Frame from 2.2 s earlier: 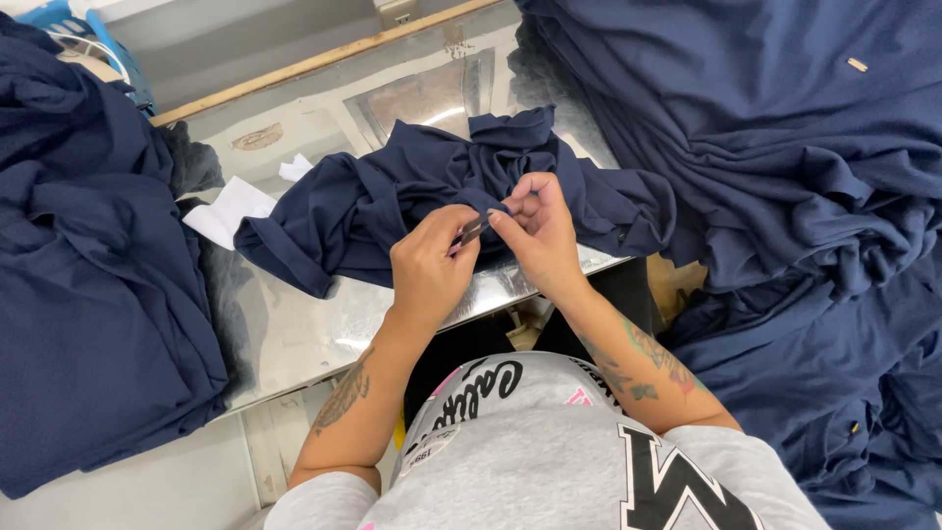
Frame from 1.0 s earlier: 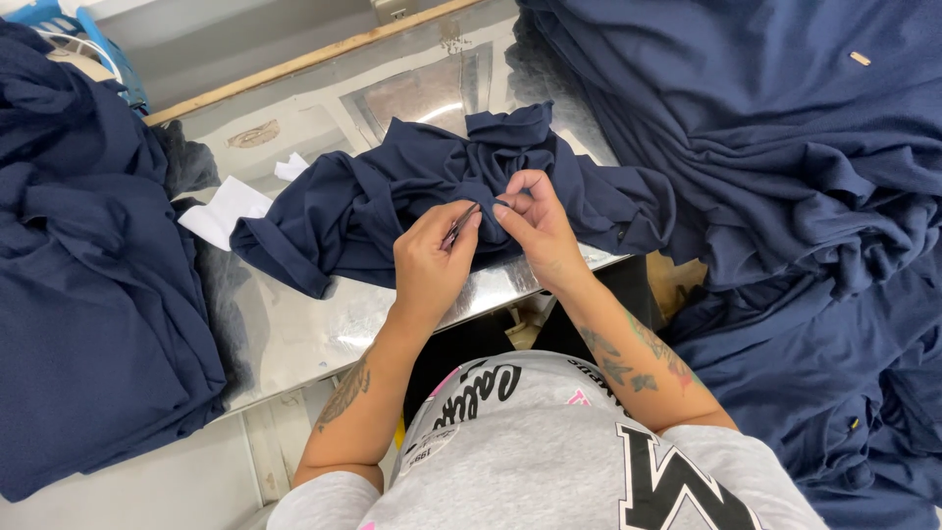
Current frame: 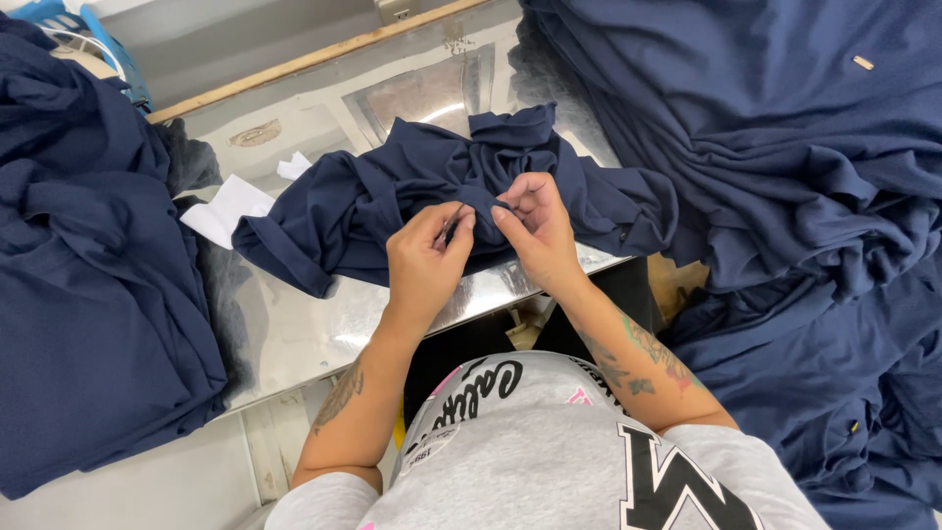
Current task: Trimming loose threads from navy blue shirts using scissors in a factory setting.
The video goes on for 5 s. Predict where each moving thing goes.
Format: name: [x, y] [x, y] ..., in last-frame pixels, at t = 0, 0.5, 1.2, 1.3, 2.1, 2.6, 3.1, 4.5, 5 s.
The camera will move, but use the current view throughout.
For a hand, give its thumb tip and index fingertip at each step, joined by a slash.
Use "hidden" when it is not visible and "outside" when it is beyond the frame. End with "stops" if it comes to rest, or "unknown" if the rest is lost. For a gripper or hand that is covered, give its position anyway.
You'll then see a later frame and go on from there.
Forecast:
small black thread snips: [449, 230] [472, 226] [446, 221] [455, 223] [468, 215] [469, 217] [446, 224] [479, 231] [461, 213]
left hand: [467, 218]/[470, 215] [468, 216]/[468, 217] [464, 225]/[446, 193] [461, 229]/[453, 202] [471, 224]/[467, 201] [466, 225]/[466, 202] [469, 215]/[464, 188] [473, 211]/[471, 216] [478, 227]/[458, 200]
right hand: [501, 206]/[515, 196] [494, 218]/[505, 209] [505, 203]/[525, 190] [506, 202]/[525, 188] [486, 206]/[480, 189] [488, 208]/[480, 195] [491, 215]/[480, 198] [489, 211]/[482, 209] [488, 208]/[491, 203]

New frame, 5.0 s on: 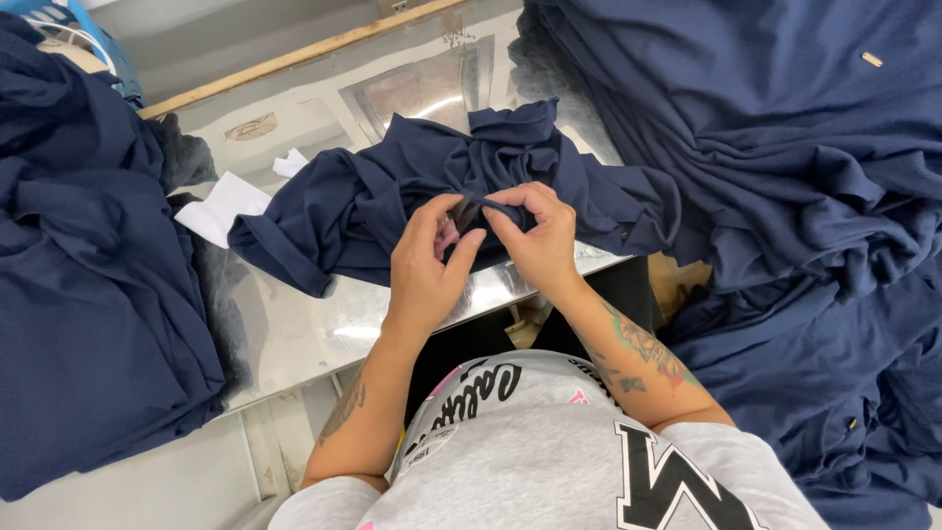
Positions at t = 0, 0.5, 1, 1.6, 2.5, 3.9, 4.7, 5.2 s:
navy blue shirt: [449, 181] [451, 183] [449, 183] [450, 182] [451, 181] [449, 174] [440, 188] [467, 187]
small black thread snips: [461, 215] [466, 216] [468, 215] [478, 221] [479, 220] [310, 163] [298, 184] hidden
left hand: [478, 228]/[457, 201] [469, 224]/[466, 209] [473, 224]/[467, 206] [480, 228]/[474, 209] [479, 228]/[475, 210] [352, 169]/[347, 164] [337, 186]/[338, 196] [310, 212]/[336, 199]
right hand: [488, 208]/[491, 203] [485, 211]/[488, 201] [485, 209]/[488, 202] [488, 210]/[488, 202] [485, 214]/[484, 202] [544, 191]/[538, 152] [524, 211]/[510, 176] [559, 173]/[548, 162]

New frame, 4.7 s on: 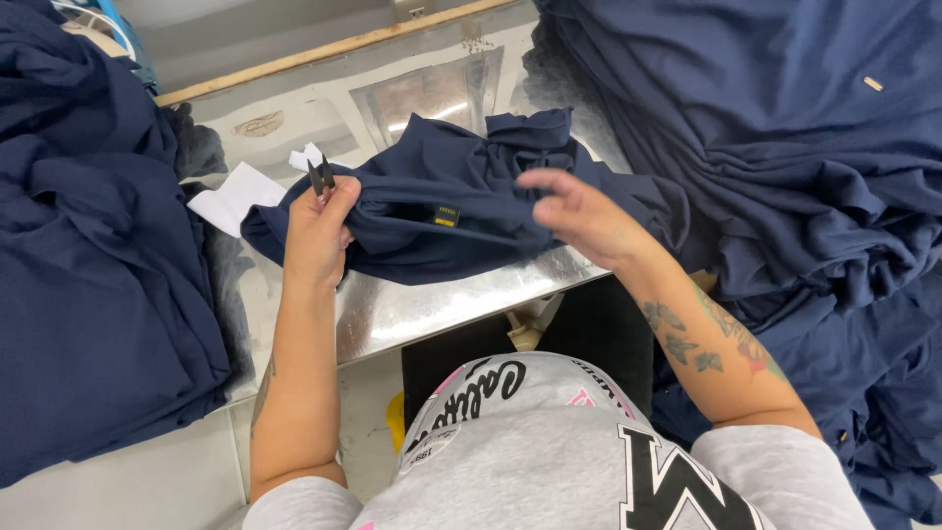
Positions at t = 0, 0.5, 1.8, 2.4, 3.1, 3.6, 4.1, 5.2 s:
navy blue shirt: [459, 188] [491, 188] [481, 215] [483, 211] [487, 210] [477, 210] stops
small black thread snips: [321, 178] hidden [381, 319] [432, 332] [393, 321] [412, 316] hidden [429, 331]
left hand: [359, 182]/[359, 192] [339, 204]/[365, 192] [377, 293]/[386, 282] [444, 316]/[433, 298] [424, 315]/[414, 296] [417, 320]/[413, 295] [422, 322]/[424, 305] [459, 324]/[426, 303]
right hand: [540, 215]/[527, 181] [576, 180]/[569, 168] [561, 245]/[573, 234] [563, 242]/[572, 234] [561, 254]/[578, 230] [444, 329]/[460, 304] [455, 316]/[452, 316] [444, 294]/[446, 291]

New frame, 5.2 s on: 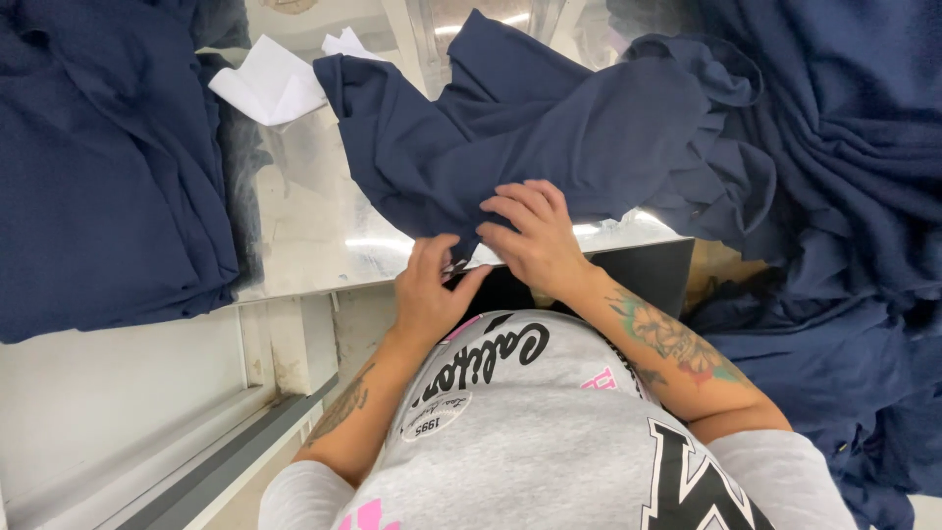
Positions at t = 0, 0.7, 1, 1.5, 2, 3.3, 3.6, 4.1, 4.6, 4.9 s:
navy blue shirt: [537, 143] [535, 136] [538, 134] [539, 134] [540, 135] [543, 135] [548, 136] [553, 148] stops
small black thread snips: [453, 269] [441, 184] [443, 191] [438, 189] [439, 189] hidden [477, 198] [410, 166] [410, 161] [402, 156]
left hand: [487, 268]/[455, 239] [472, 188]/[481, 189] [474, 190]/[482, 192] [469, 192]/[477, 187] [472, 193]/[482, 188] [493, 211]/[506, 192] [494, 207]/[487, 172] [445, 174]/[446, 172] [444, 168]/[448, 171] [441, 161]/[443, 164]
right hand: [479, 233]/[481, 230] [554, 128]/[547, 127] [484, 207]/[495, 184] [549, 172]/[545, 181] [532, 178]/[524, 182] [526, 198]/[526, 205] [496, 279]/[520, 290] [665, 167]/[651, 174] [668, 166]/[653, 179] [654, 171]/[646, 177]

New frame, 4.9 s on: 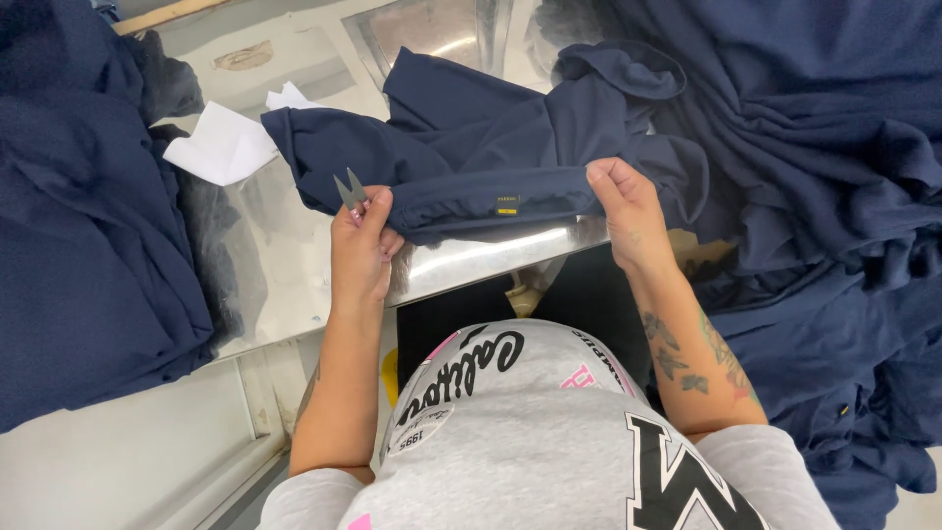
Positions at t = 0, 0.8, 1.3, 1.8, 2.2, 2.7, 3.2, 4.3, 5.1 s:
navy blue shirt: [486, 162] [483, 158] [491, 154] [491, 154] [501, 152] [495, 153] [508, 143] [515, 140] [516, 144]
small black thread snips: [350, 193] [503, 217] [450, 180] [458, 183] [474, 192] [516, 224] [516, 206] [505, 189] [516, 197]
left hand: [389, 192]/[391, 195] [531, 225]/[530, 176] [482, 179]/[484, 192] [493, 185]/[491, 200] [509, 197]/[492, 170] [541, 208]/[542, 208] [538, 196]/[549, 180] [519, 191]/[525, 179] [509, 205]/[518, 183]
right hand: [592, 170]/[585, 177] [540, 191]/[546, 137] [543, 178]/[522, 168] [553, 176]/[538, 159] [551, 187]/[545, 194] [556, 186]/[553, 198] [533, 188]/[528, 176] [529, 191]/[531, 180] [530, 199]/[531, 185]

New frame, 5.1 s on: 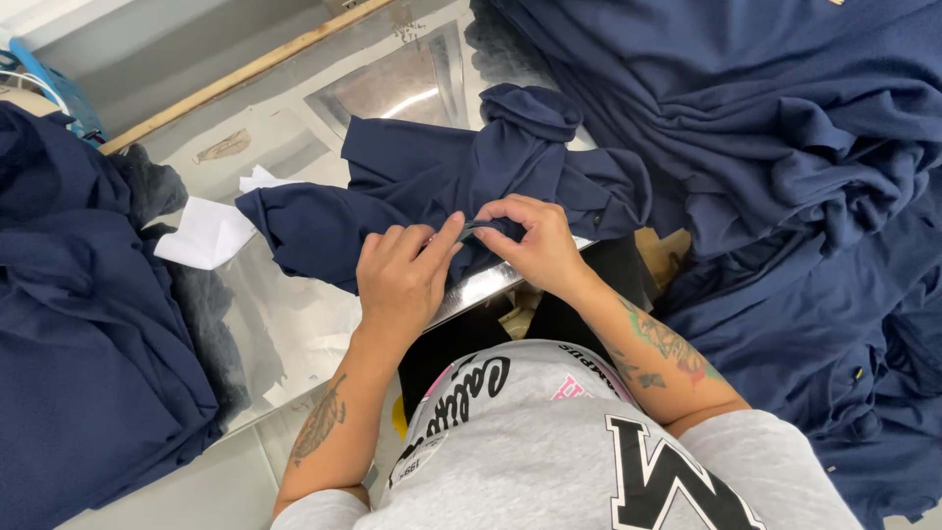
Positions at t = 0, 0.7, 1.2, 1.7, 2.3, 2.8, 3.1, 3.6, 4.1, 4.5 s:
small black thread snips: [462, 233] [464, 239] [460, 238] [463, 243] [463, 248] [428, 249] [416, 254] [408, 256] [397, 233] [397, 217]
left hand: [458, 241]/[461, 220] [456, 248]/[462, 228] [452, 250]/[456, 230] [453, 252]/[462, 232] [454, 255]/[465, 237] [471, 266]/[441, 214] [447, 254]/[441, 237] [431, 255]/[420, 247] [411, 236]/[404, 223] [416, 225]/[411, 211]
right hand: [479, 231]/[477, 219] [475, 237]/[469, 227] [475, 237]/[471, 227] [474, 246]/[468, 236] [474, 250]/[469, 244] [478, 236]/[475, 223] [478, 237]/[473, 226] [478, 247]/[476, 208] [485, 239]/[478, 233] [495, 224]/[484, 234]

